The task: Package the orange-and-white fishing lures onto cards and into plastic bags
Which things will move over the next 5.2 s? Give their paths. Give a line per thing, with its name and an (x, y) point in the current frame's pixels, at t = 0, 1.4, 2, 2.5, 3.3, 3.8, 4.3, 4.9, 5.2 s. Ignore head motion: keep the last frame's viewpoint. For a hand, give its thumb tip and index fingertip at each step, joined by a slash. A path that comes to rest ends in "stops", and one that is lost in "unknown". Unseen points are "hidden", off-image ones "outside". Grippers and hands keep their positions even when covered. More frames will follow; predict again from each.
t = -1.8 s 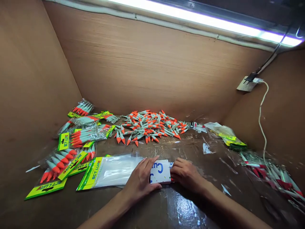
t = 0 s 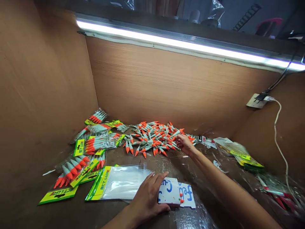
folded white card with blue lettering: (172, 192) (173, 191) (174, 191) (173, 188) (170, 185) (170, 187) (170, 189) (171, 186) (173, 183)
orange-and-white fishing lure: (177, 135) (187, 185) (181, 188) stops
orange-and-white fishing lure: hidden (196, 160) (196, 160) (196, 160) (180, 180) stops
orange-and-white fishing lure: hidden hidden hidden hidden hidden hidden (152, 136) (183, 149) (192, 173)
left hand: (170, 214)/(169, 174) (169, 208)/(170, 174) (168, 208)/(171, 173) (167, 205)/(171, 171) (166, 201)/(169, 168) (167, 204)/(168, 168) (167, 210)/(167, 170) (166, 203)/(165, 167) (166, 197)/(166, 165)
right hand: (176, 137)/(176, 140) (194, 187)/(190, 185) (187, 179)/(181, 177) (202, 159)/(197, 159) (180, 179)/(180, 181) (159, 143)/(158, 144) (154, 140)/(152, 141) (178, 151)/(176, 149) (200, 176)/(197, 174)

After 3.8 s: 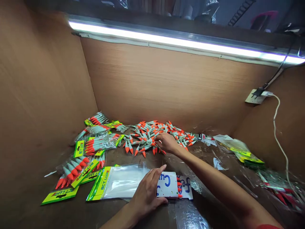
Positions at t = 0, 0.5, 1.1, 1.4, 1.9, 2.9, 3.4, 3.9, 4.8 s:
folded white card with blue lettering: (170, 185) (169, 187) (170, 184) (173, 181) (173, 185) (174, 190) (170, 190) (194, 191) (205, 216)
clear bag with yellow header: (123, 181) (123, 181) (123, 181) (123, 181) (123, 181) (123, 181) (134, 180) (143, 180) (164, 180)
orange-and-white fishing lure: hidden (151, 135) (181, 147) (191, 171) (183, 175) hidden hidden hidden hidden
left hand: (167, 202)/(167, 167) (167, 208)/(166, 168) (166, 201)/(164, 165) (166, 195)/(165, 163) (169, 199)/(169, 167) (169, 210)/(177, 183) (138, 167)/(139, 158) unknown
right hand: (158, 142)/(157, 143) (154, 139)/(151, 140) (177, 149)/(175, 147) (199, 173)/(196, 172) (183, 176)/(178, 157) (185, 204)/(178, 179) (173, 214)/(165, 175) (198, 219)/(198, 213) outside/(211, 205)

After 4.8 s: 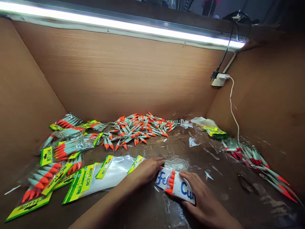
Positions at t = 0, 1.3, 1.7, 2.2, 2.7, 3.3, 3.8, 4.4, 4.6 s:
folded white card with blue lettering: (176, 185) (169, 185) (165, 179) (169, 175) (143, 138) (134, 123) (130, 124) (148, 150) (151, 142)
clear bag with yellow header: (142, 167) (139, 174) (149, 175) (142, 170) (147, 158) (143, 141) (141, 144) (147, 175) (151, 165)
left hand: (162, 168)/(167, 161) (160, 189)/(164, 188) (148, 182)/(146, 164) (169, 194)/(172, 163) (156, 150)/(157, 138) (148, 139)/(145, 128) (141, 136)/(139, 121) (141, 153)/(160, 145) (138, 149)/(158, 143)
right hand: (189, 201)/(180, 175) (174, 198)/(165, 173) (173, 194)/(167, 175) (173, 186)/(163, 166) (159, 140)/(163, 108) (173, 123)/(176, 101) (176, 123)/(178, 102) (152, 140)/(148, 129) (153, 134)/(152, 126)

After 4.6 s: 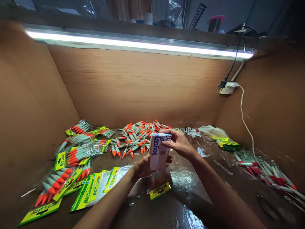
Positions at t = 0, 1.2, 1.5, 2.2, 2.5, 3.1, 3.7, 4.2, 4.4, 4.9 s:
folded white card with blue lettering: (159, 151) (195, 145) stops
clear bag with yellow header: (159, 176) (159, 174) (158, 191) (162, 191) (161, 192) (161, 194) (162, 194) (162, 189) (162, 190) (158, 195)
left hand: (146, 159)/(166, 153) (163, 168)/(164, 166) (163, 190)/(165, 181) (169, 178)/(170, 176) (170, 179)/(172, 179) (173, 183)/(174, 182) (171, 179)/(173, 175) (158, 195)/(163, 191) (160, 202)/(163, 187) (159, 188)/(156, 178)
right hand: (162, 144)/(160, 135) (165, 169)/(169, 176) (178, 168)/(177, 170) (177, 177)/(175, 177) (176, 178)/(174, 178) (176, 180)/(174, 180) (176, 182)/(175, 183) (176, 183)/(174, 185) (176, 188)/(173, 186) (175, 190)/(172, 187)

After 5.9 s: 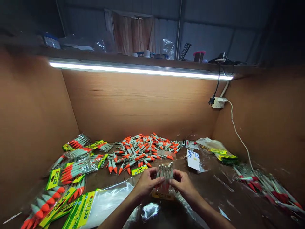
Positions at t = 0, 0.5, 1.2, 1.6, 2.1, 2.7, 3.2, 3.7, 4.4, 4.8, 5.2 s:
clear bag with yellow header: (164, 181) (163, 181) (164, 188) (164, 186) (166, 189) (169, 191) (169, 192) (171, 196) (167, 202) (166, 199) (167, 203)
left hand: (166, 179)/(165, 178) (165, 173)/(164, 176) (171, 188)/(170, 181) (172, 189)/(169, 180) (175, 195)/(173, 184) (171, 186)/(166, 188) (174, 195)/(170, 192) (175, 198)/(174, 189) (176, 201)/(171, 190) (175, 199)/(172, 185) (174, 203)/(173, 183)
right hand: (168, 182)/(167, 182) (169, 180)/(168, 179) (170, 182)/(172, 187) (179, 172)/(177, 169) (177, 178)/(176, 175) (179, 177)/(178, 179) (178, 178)/(176, 176) (176, 180)/(173, 179) (177, 181)/(175, 181) (179, 180)/(179, 182) (180, 184)/(179, 185)

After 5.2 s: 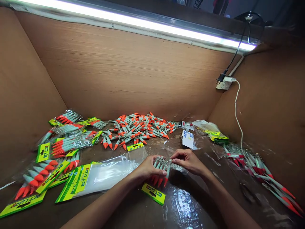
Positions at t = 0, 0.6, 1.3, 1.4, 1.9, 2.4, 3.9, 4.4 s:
left hand: (167, 176)/(166, 159) (164, 172)/(166, 154) (164, 181)/(167, 165) (164, 181)/(167, 165) (162, 179)/(165, 169) (162, 168)/(168, 159) (154, 190)/(156, 181) (154, 190)/(154, 183)
right hand: (173, 161)/(172, 161) (174, 167)/(170, 164) (175, 170)/(173, 171) (175, 170)/(173, 171) (174, 170)/(173, 171) (174, 171)/(170, 169) (174, 171)/(171, 174) (173, 175)/(172, 176)

